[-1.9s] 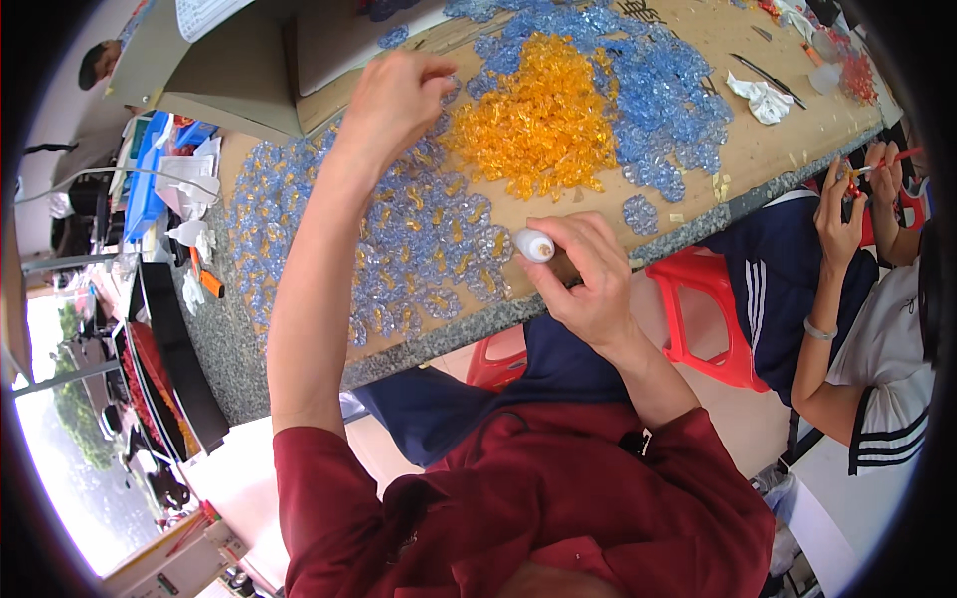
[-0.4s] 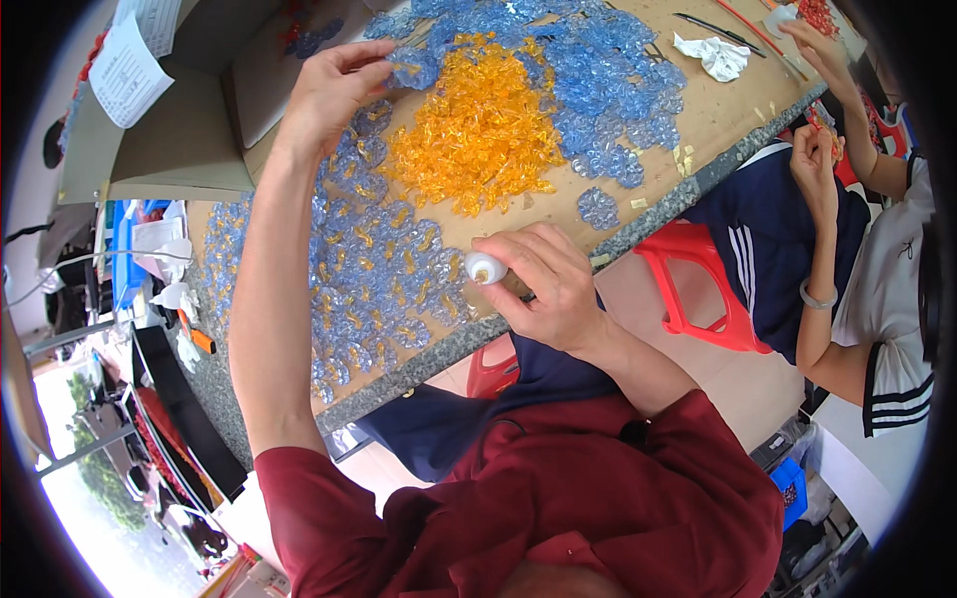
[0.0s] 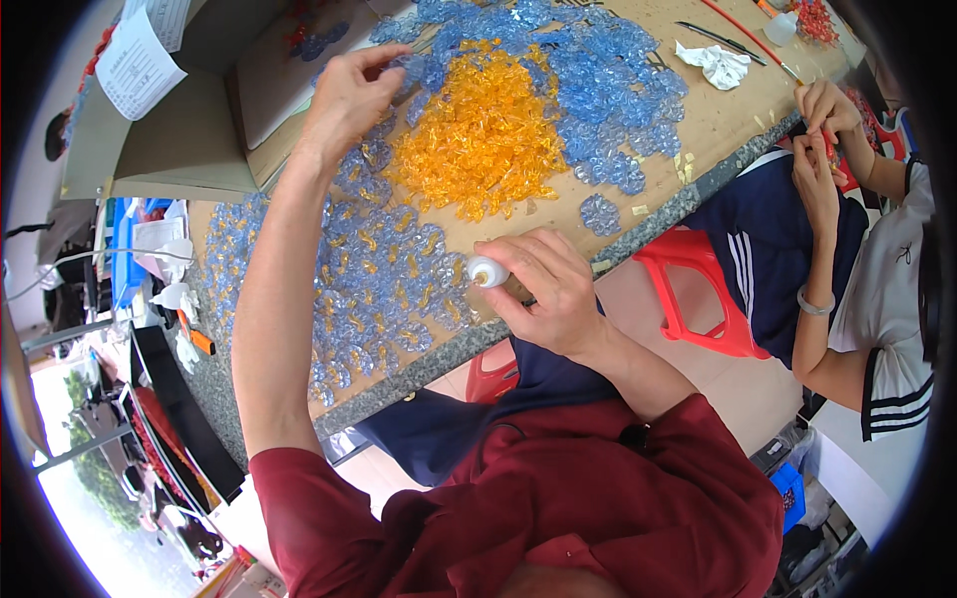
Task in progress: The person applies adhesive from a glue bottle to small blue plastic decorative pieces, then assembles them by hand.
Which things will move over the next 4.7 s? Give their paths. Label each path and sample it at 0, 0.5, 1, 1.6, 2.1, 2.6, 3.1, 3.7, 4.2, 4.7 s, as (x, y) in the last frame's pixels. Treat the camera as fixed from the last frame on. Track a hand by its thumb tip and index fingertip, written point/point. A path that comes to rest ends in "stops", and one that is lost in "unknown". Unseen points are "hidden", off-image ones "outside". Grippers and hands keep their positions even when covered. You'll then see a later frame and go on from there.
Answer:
white glue bottle with yellow nozzle: (486, 272) (555, 274) (589, 343) (568, 328) (549, 340) (562, 387) (555, 383) (578, 346) (483, 262) (486, 262)
blue plastic flower piece: (410, 70) (431, 262) (525, 329) (520, 340) (516, 359) (493, 353) (497, 353) (493, 355) (494, 354) (505, 351)
blue plastic flower piece: hidden (432, 286) (504, 370) (487, 375) (479, 379) (457, 385) (460, 385) (457, 385) (457, 379) (463, 378)
left hand: (395, 75)/(404, 54) (401, 254)/(424, 209) (486, 347)/(508, 320) (510, 361)/(514, 334) (509, 369)/(510, 359) (485, 366)/(477, 334) (488, 367)/(481, 334) (480, 364)/(478, 336) (482, 360)/(481, 338) (491, 358)/(490, 336)
right hand: (491, 285)/(488, 252) (528, 285)/(541, 245) (547, 343)/(561, 309) (540, 343)/(543, 314) (531, 363)/(533, 317) (550, 387)/(558, 345) (546, 387)/(550, 345) (559, 355)/(566, 306) (511, 263)/(513, 227) (563, 217)/(561, 203)

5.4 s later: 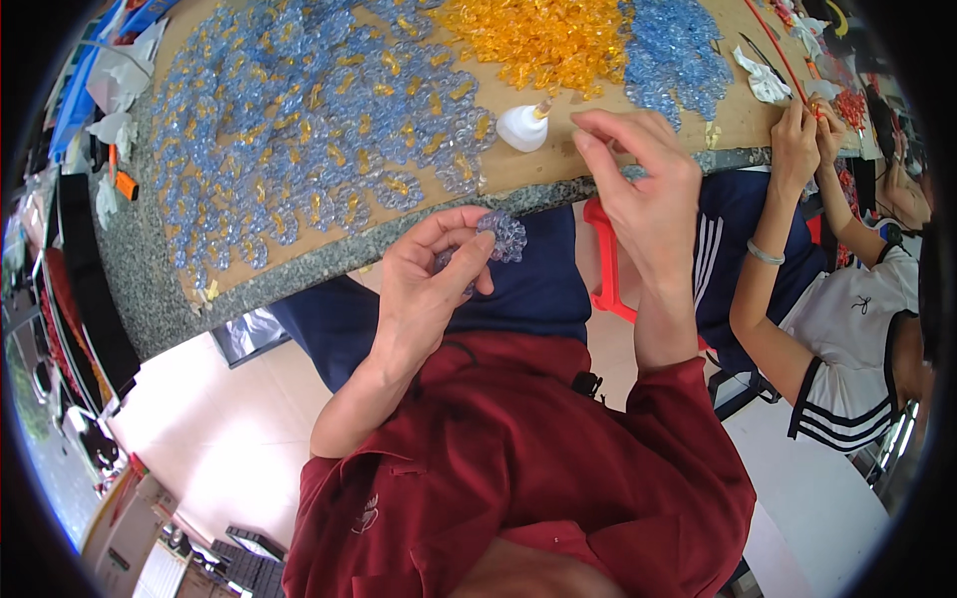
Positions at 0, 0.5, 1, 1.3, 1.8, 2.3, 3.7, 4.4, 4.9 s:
white glue bottle with yellow nozzle: (523, 127) (523, 127) (523, 127) (523, 127) (523, 127) (523, 127) (523, 127) (575, 197) (555, 233)
blue plastic flower piece: (502, 238) (505, 238) (501, 238) (509, 235) (514, 232) (508, 235) (312, 99) hidden hidden
blue plastic flower piece: (446, 259) (451, 264) (450, 261) (454, 258) (459, 255) (457, 259) hidden (425, 251) (492, 253)
small orange plastic piece: (577, 124) (514, 233) (509, 233) (519, 232) (521, 230) (514, 241) hidden hidden hidden
left hand: (487, 240)/(486, 216) (493, 245)/(494, 220) (496, 245)/(499, 222) (498, 243)/(506, 221) (501, 240)/(511, 224) (504, 246)/(513, 229) (306, 110)/(292, 89) (435, 271)/(418, 205) (479, 269)/(465, 208)
right hand: (587, 144)/(585, 127) (531, 255)/(531, 232) (534, 255)/(523, 231) (542, 251)/(529, 230) (544, 254)/(541, 232) (543, 268)/(535, 240) (561, 210)/(570, 183) (556, 214)/(572, 170) (515, 253)/(531, 205)

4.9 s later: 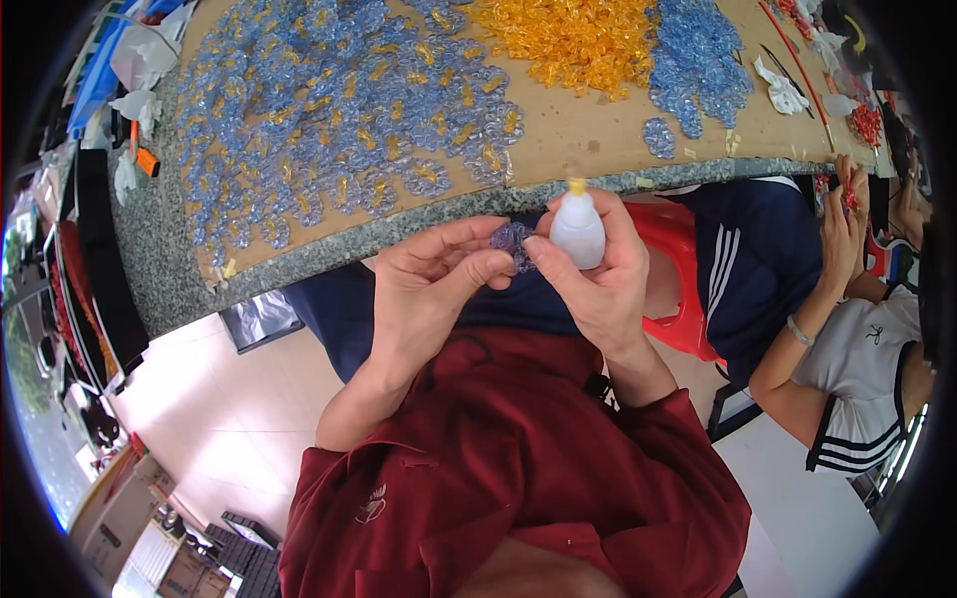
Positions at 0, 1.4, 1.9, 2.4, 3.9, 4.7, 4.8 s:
white glue bottle with yellow nozzle: (577, 229) (604, 248) (558, 114) stops
blue plastic flower piece: (513, 247) hidden (494, 232) (507, 238) (511, 227) (514, 239) (513, 238)
small orange plastic piece: hidden hidden hidden (614, 107) (520, 224) (517, 244) (516, 243)
right hand: (536, 248)/(555, 201) (569, 261)/(594, 216) (564, 134)/(583, 102) (622, 119)/(632, 99) (535, 252)/(532, 233) (539, 270)/(535, 246) (537, 269)/(534, 245)

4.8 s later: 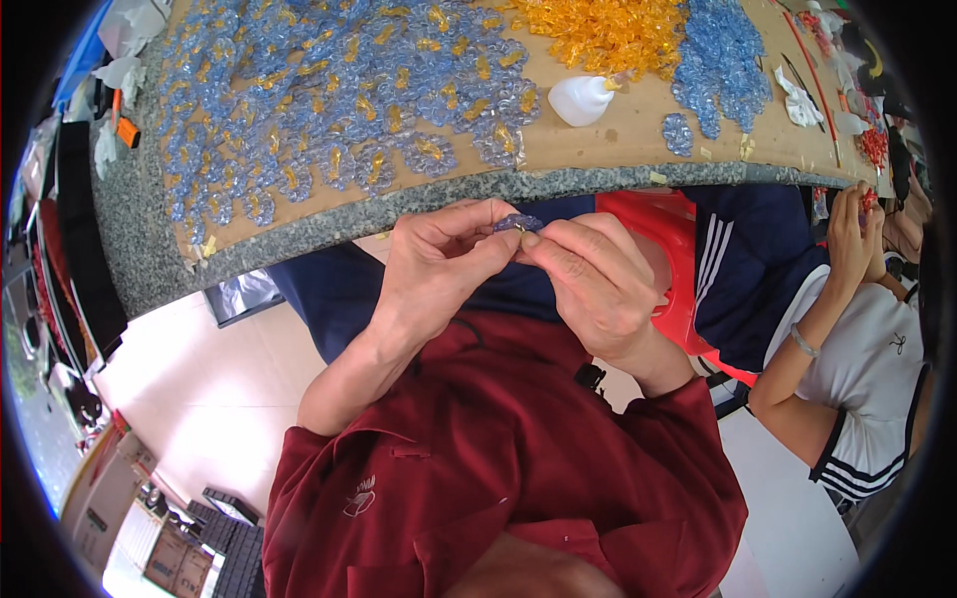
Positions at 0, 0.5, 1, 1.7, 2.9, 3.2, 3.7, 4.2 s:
white glue bottle with yellow nozzle: (580, 99) (580, 99) (580, 99) (580, 99) (580, 99) (580, 99) (627, 136) (601, 236)
blue plastic flower piece: (519, 224) (507, 218) (327, 135) hidden hidden hidden hidden hidden
blue plastic flower piece: hidden hidden hidden hidden outside outside (549, 145) (479, 185)
small orange plastic piece: (522, 230) (509, 226) (332, 137) hidden hidden hidden hidden hidden
left hand: (510, 238)/(523, 222) (498, 230)/(509, 209) (326, 148)/(323, 120) (317, 59)/(302, 58) outside outside (526, 137)/(535, 102) (455, 197)/(459, 161)
right hand: (542, 258)/(543, 235) (530, 255)/(535, 233) (551, 204)/(563, 172) (575, 136)/(610, 97) (567, 128)/(592, 101) (572, 128)/(598, 100) (583, 146)/(609, 104) (561, 243)/(597, 190)

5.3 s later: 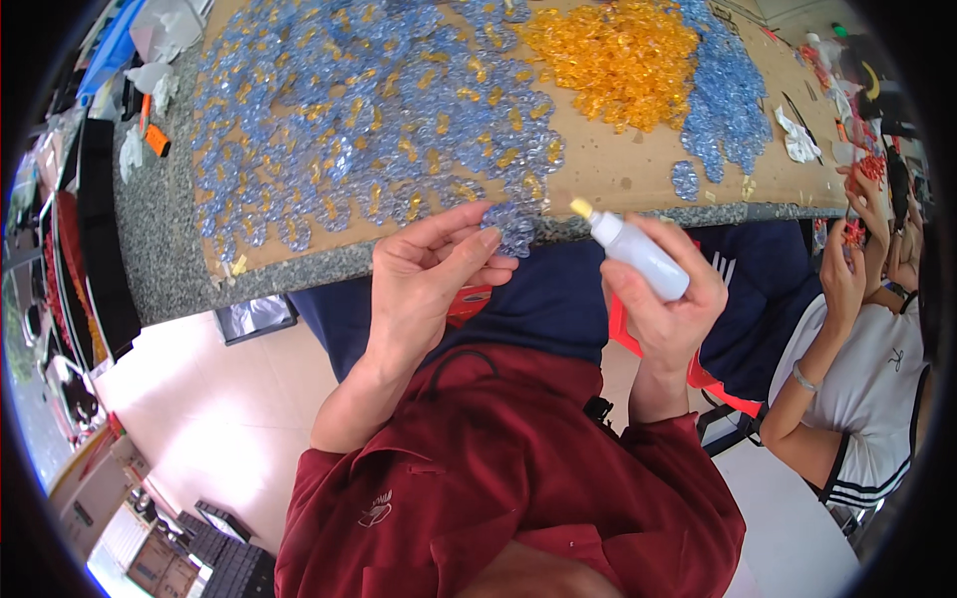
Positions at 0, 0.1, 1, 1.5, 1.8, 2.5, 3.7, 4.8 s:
white glue bottle with yellow nozzle: (639, 254) (641, 213) (595, 147) stops
blue plastic flower piece: (508, 229) (508, 234) (540, 253) (553, 255) (552, 256) (550, 255) (547, 257) (561, 217)
small orange plastic piece: hidden hidden (631, 140) (619, 230) (584, 251) (561, 250) (548, 263) (568, 215)
left hand: (485, 237)/(489, 207) (486, 241)/(489, 208) (515, 255)/(526, 228) (530, 257)/(539, 228) (535, 258)/(541, 230) (538, 263)/(542, 236) (536, 266)/(544, 249) (525, 258)/(531, 223)
right hand: (597, 263)/(626, 218) (607, 225)/(634, 187) (638, 152)/(649, 135) (630, 233)/(630, 206) (587, 267)/(597, 239) (574, 279)/(574, 256) (567, 289)/(568, 269) (578, 235)/(588, 218)

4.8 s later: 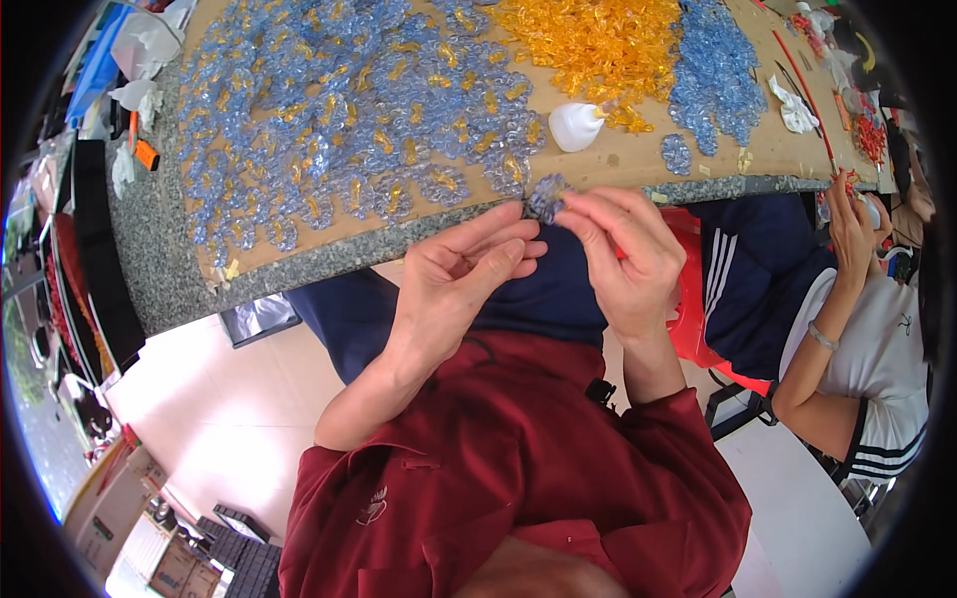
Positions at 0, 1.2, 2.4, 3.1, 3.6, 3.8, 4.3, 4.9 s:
white glue bottle with yellow nozzle: (576, 126) (617, 158) (605, 153) (614, 161) (623, 159) (627, 167) (630, 175) (650, 179)
blue plastic flower piece: (546, 199) (552, 178) (552, 178) (552, 178) (552, 178) (552, 178) (552, 178) hidden
heap of blue flowers with orange stems: (347, 117) (328, 109) (352, 69) (358, 56) (379, 38) (385, 36) (382, 41) (376, 28)
left hand: (511, 243)/(517, 207) (303, 234)/(190, 224) (313, 55)/(236, 33) (429, 158)/(340, 55) (444, 82)/outside (436, 144)/(363, 33) (523, 163)/(490, 51) (553, 207)/(567, 168)
right hand: (565, 216)/(573, 198) (605, 175)/(627, 150) (594, 173)/(615, 146) (601, 178)/(626, 149) (610, 178)/(634, 150) (611, 183)/(639, 155) (612, 193)/(643, 160) (629, 195)/(658, 164)

